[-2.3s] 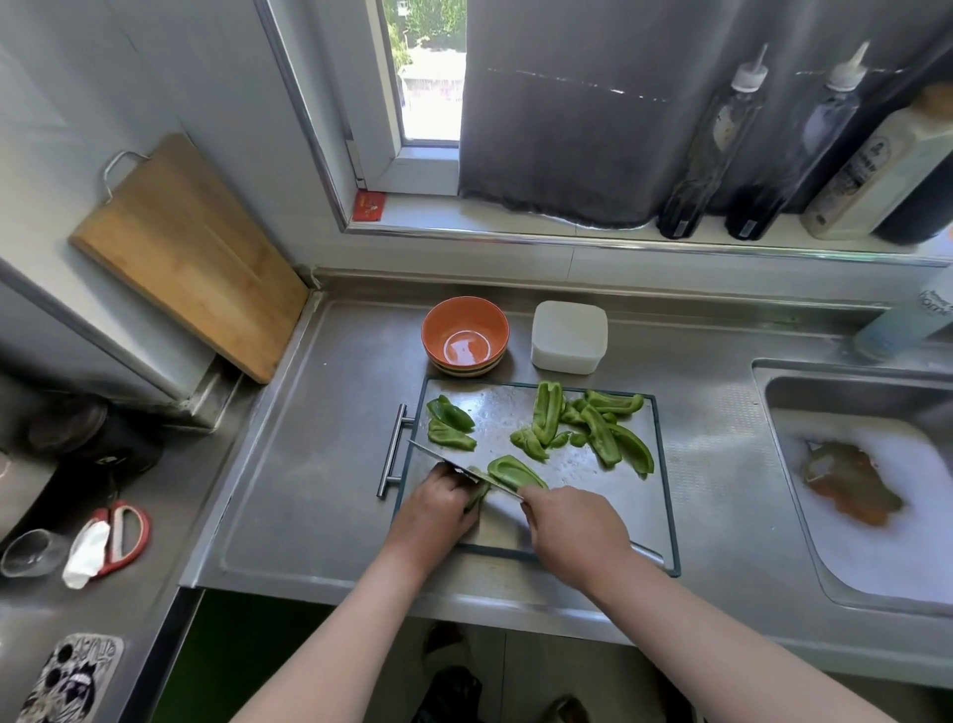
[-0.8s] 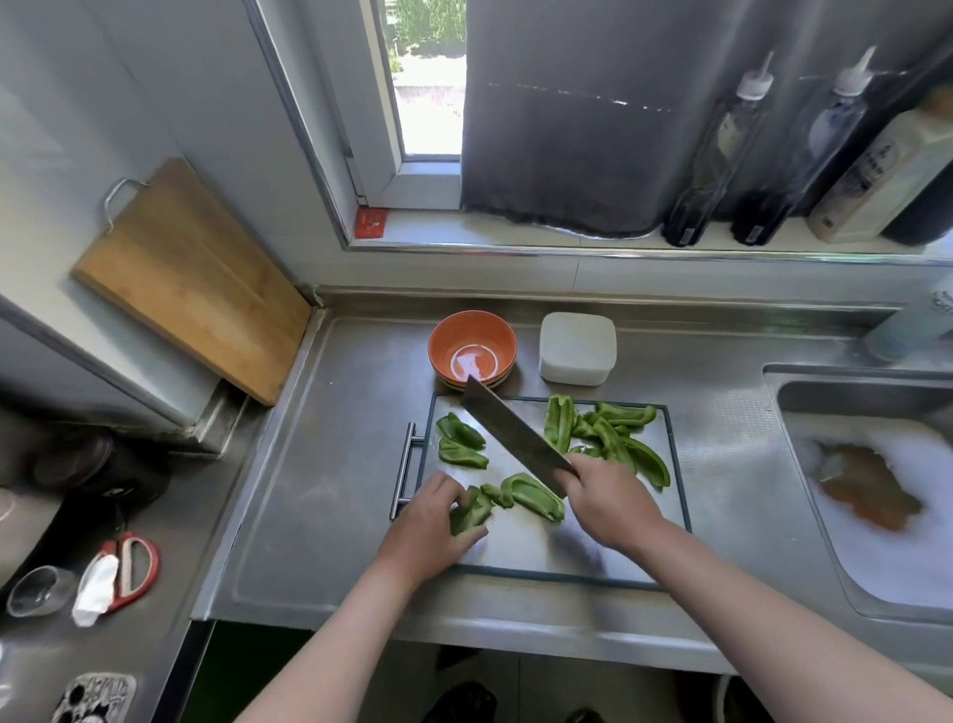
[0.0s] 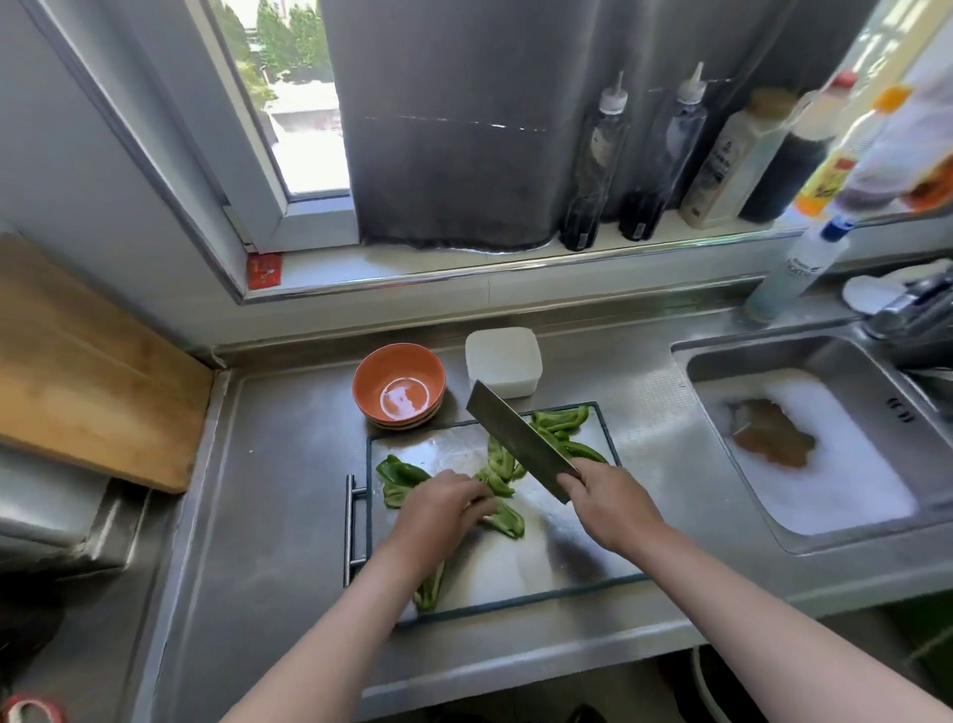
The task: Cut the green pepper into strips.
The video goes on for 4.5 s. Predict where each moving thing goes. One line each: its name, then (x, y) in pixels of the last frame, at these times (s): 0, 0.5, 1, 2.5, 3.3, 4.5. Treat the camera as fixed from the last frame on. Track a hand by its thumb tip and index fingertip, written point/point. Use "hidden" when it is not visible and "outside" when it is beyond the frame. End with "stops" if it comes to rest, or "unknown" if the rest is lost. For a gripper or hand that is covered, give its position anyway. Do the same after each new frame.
steel cleaver: (527, 444) (598, 484) (587, 508) (583, 511) (567, 456) (574, 507)
broad green pepper piece: (502, 519) (485, 505) stops
small green pepper piece: (517, 530) (555, 529) (561, 528) hidden (500, 530) (547, 521)
left hand: (495, 502)/(489, 500) (551, 509)/(549, 503) (554, 540)/(558, 536) (554, 531)/(560, 533) (479, 497)/(483, 481) (535, 531)/(544, 530)
right hand: (564, 471)/(562, 488) (642, 516)/(652, 540) (636, 530)/(647, 551) (627, 525)/(636, 539) (610, 479)/(619, 504) (626, 526)/(635, 545)

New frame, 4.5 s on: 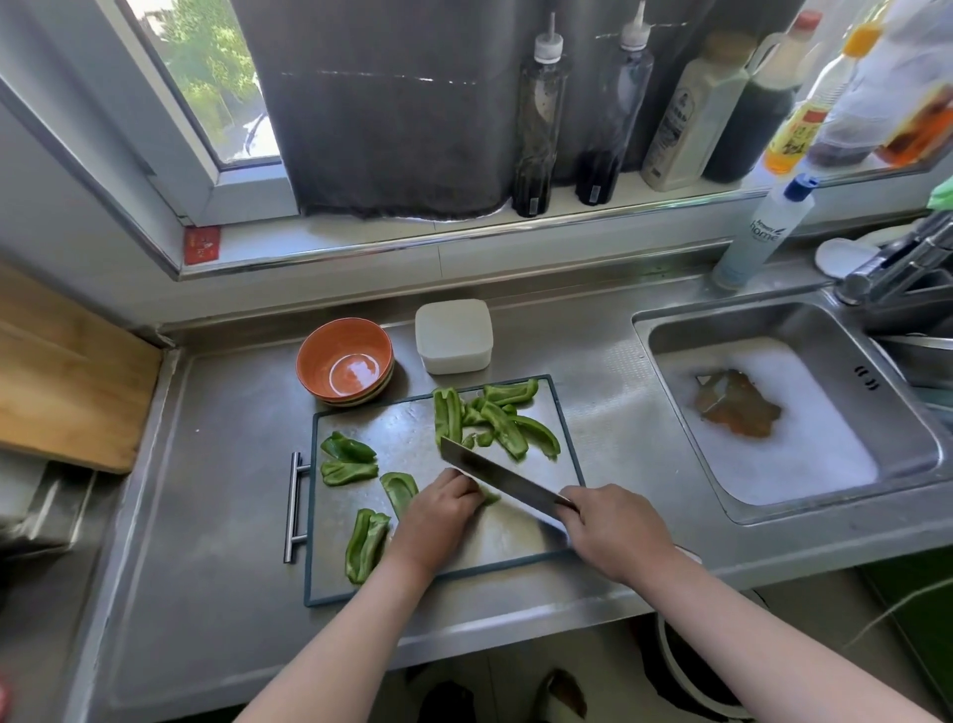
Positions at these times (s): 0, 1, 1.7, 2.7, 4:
steel cleaver: (509, 482) (496, 477) (528, 446) (508, 417) (450, 410)
small green pepper piece: (487, 496) (486, 497) (463, 501) (467, 501) (413, 505)
left hand: (471, 507)/(483, 506) (463, 505)/(477, 501) (446, 495)/(457, 496) (463, 483)/(462, 471) (438, 500)/(437, 487)
right hand: (559, 500)/(568, 519) (550, 485)/(558, 505) (577, 462)/(588, 484) (553, 440)/(562, 463) (486, 431)/(490, 451)

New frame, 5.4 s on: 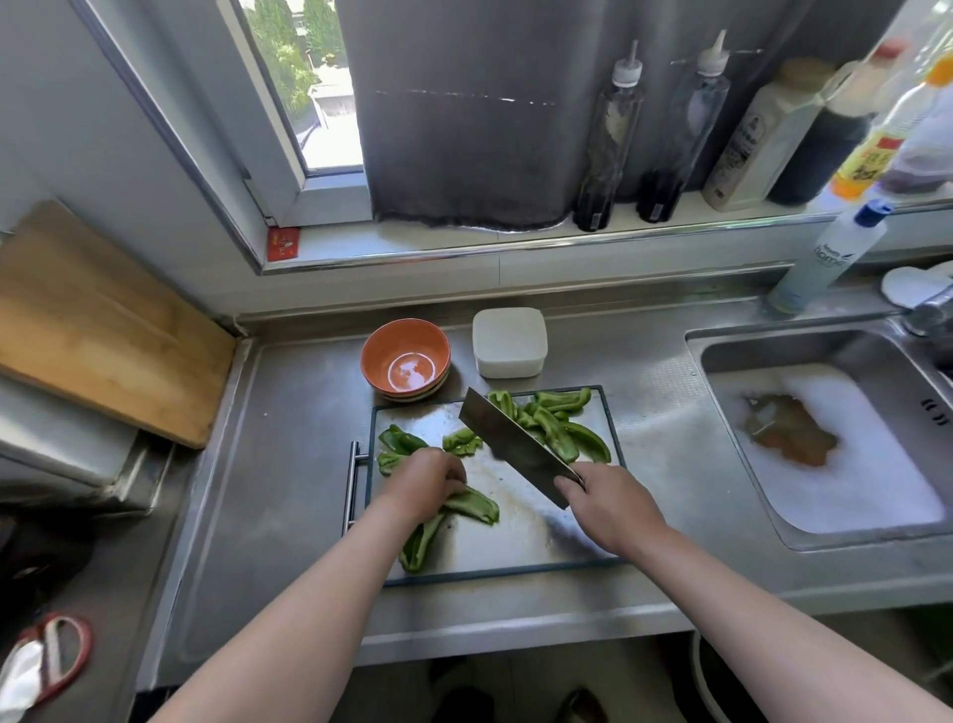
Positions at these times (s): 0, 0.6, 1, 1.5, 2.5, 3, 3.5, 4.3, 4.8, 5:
steel cleaver: (521, 450) (518, 463) (509, 443) (484, 457) (509, 494) (532, 508) (553, 539) (548, 544) (537, 545) (539, 553)
ridged green pepper piece: (420, 543) (420, 543) (420, 543) (420, 543) (462, 539) (465, 515) (472, 505) stops
broad green pepper piece: (472, 504) (472, 504) (488, 489) (465, 458) stops
left hand: (462, 481)/(464, 480) (414, 476)/(429, 472) (507, 516)/(489, 494) (402, 512)/(403, 505) (454, 526)/(447, 517) (458, 544)/(459, 523) (469, 521)/(467, 517) stops
right hand: (561, 475)/(575, 502) (560, 485)/(576, 511) (550, 470)/(560, 493) (528, 480)/(542, 505) (540, 522)/(541, 547) (570, 527)/(574, 552) (590, 556)/(608, 587) (583, 561)/(598, 593) (573, 563)/(579, 593) (576, 573)/(578, 597)

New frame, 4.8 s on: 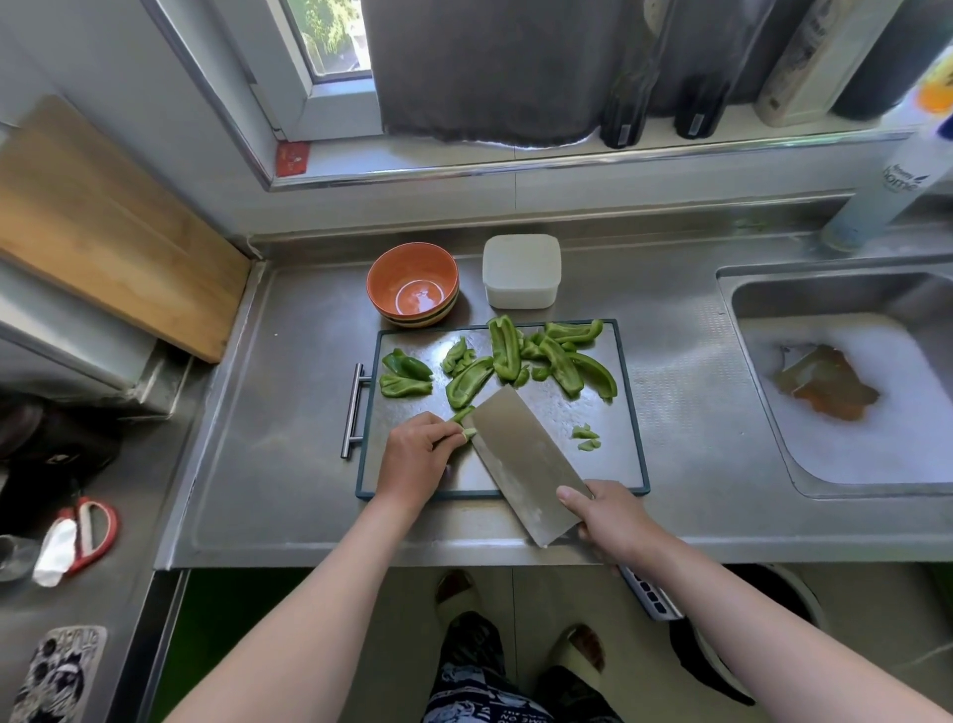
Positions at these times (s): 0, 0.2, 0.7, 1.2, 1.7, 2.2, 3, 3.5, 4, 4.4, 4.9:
steel cleaver: (529, 468) (531, 477) (528, 476) (527, 478) (515, 478) (509, 477) (499, 479) (549, 379) (605, 375) (536, 368) (492, 326)
ridged green pepper piece: (460, 426) (463, 426) (459, 427) (460, 429) (450, 438) (447, 443) (442, 435) (446, 430) (446, 430) (453, 421) (418, 373)
left hand: (462, 439)/(464, 437) (459, 441)/(462, 437) (453, 440)/(455, 434) (452, 440)/(456, 435) (451, 435)/(454, 430) (451, 435)/(451, 425) (444, 425)/(445, 421) (433, 374)/(433, 371) (564, 426)/(571, 417) (452, 439)/(442, 421) (405, 384)/(406, 369)
right hand: (563, 488)/(567, 516) (566, 497)/(566, 521) (562, 495)/(561, 520) (559, 500)/(561, 524) (545, 497)/(554, 530) (539, 495)/(546, 525) (530, 494)/(536, 523) (583, 399)/(585, 427) (641, 398)/(650, 431) (572, 386)/(587, 420) (526, 347)/(530, 381)

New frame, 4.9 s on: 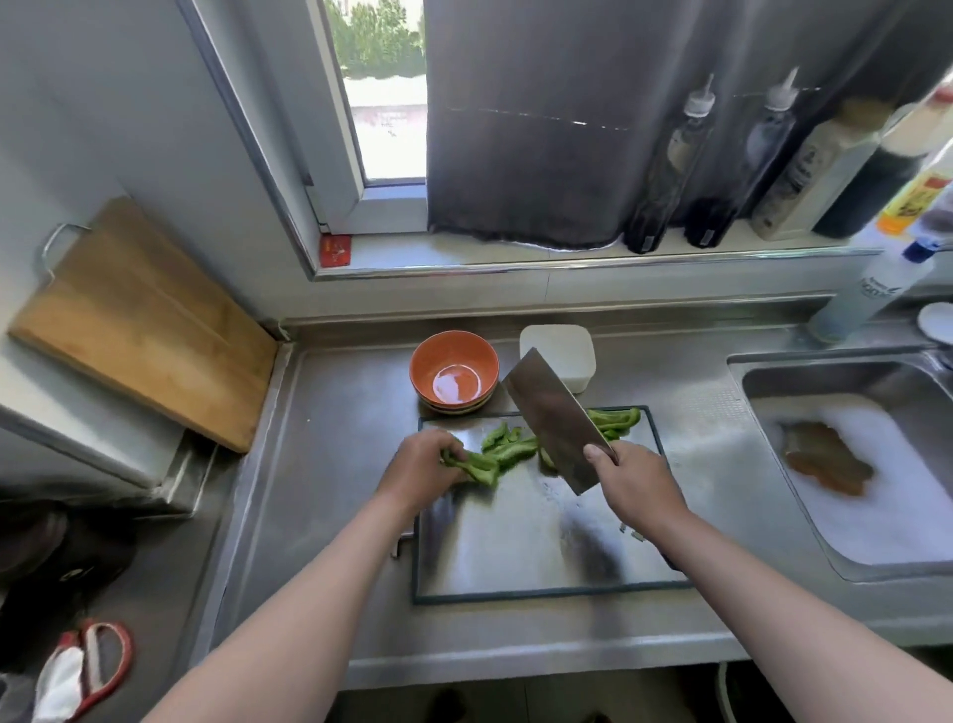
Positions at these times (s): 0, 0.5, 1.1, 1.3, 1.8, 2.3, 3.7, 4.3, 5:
steel cleaver: (560, 423) (565, 408) (704, 445) (735, 480) (723, 558) (683, 577) outside outside (791, 499)
ridged green pepper piece: (474, 465) (461, 462) (451, 456) stops
pale pepper scraps: (631, 531) (631, 531) (631, 531) (646, 531) (632, 525) (635, 537) outside hidden hidden
left hand: (463, 478)/(467, 463) (446, 430)/(466, 437) (634, 514)/(639, 486) (655, 541)/(656, 519) (630, 533)/(636, 507) (636, 529)/(649, 512) outside outside (666, 475)/(679, 471)
right hand: (594, 445)/(603, 479) (594, 433)/(602, 467) (736, 477)/(742, 520) (766, 513)/(769, 555) (757, 595)/(745, 630) (689, 617)/(671, 641) outside outside (819, 537)/(816, 582)

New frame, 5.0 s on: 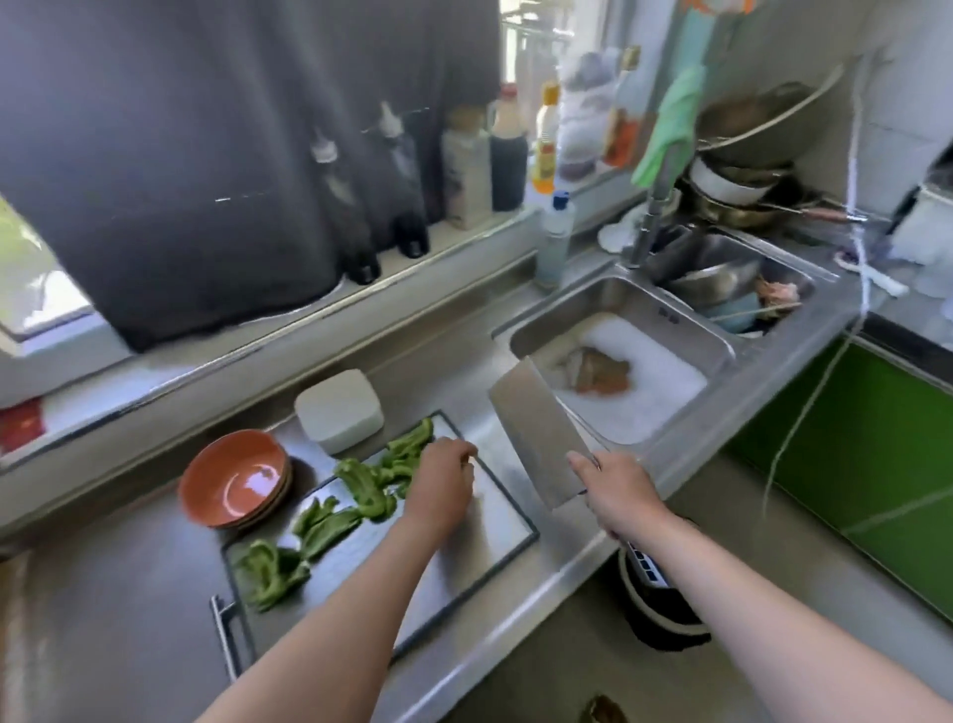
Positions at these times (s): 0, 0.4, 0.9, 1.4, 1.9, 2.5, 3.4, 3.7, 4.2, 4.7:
steel cleaver: (542, 435) (493, 431) (443, 438) (370, 539) (364, 564) (378, 537) (392, 539) (378, 560) (381, 567) (378, 570)
curved green pepper piece: (451, 467) (454, 468) (427, 528) (386, 578) (400, 585) (395, 586) (421, 584) (397, 577) stops
left hand: (462, 466)/(473, 455) (432, 462)/(446, 446) (408, 519)/(412, 500) (358, 609)/(357, 596) (385, 611)/(390, 596) (356, 618)/(381, 583) (418, 603)/(411, 595) (389, 596)/(388, 607) (398, 605)/(403, 581) (401, 608)/(406, 570)
right hand: (571, 453)/(583, 489) (527, 436)/(550, 465) (478, 437)/(508, 454) (415, 527)/(445, 537) (408, 546)/(419, 555) (427, 515)/(435, 535) (437, 521)/(442, 535) (420, 542)/(406, 539) (437, 555)/(423, 550) (442, 557)/(435, 558)

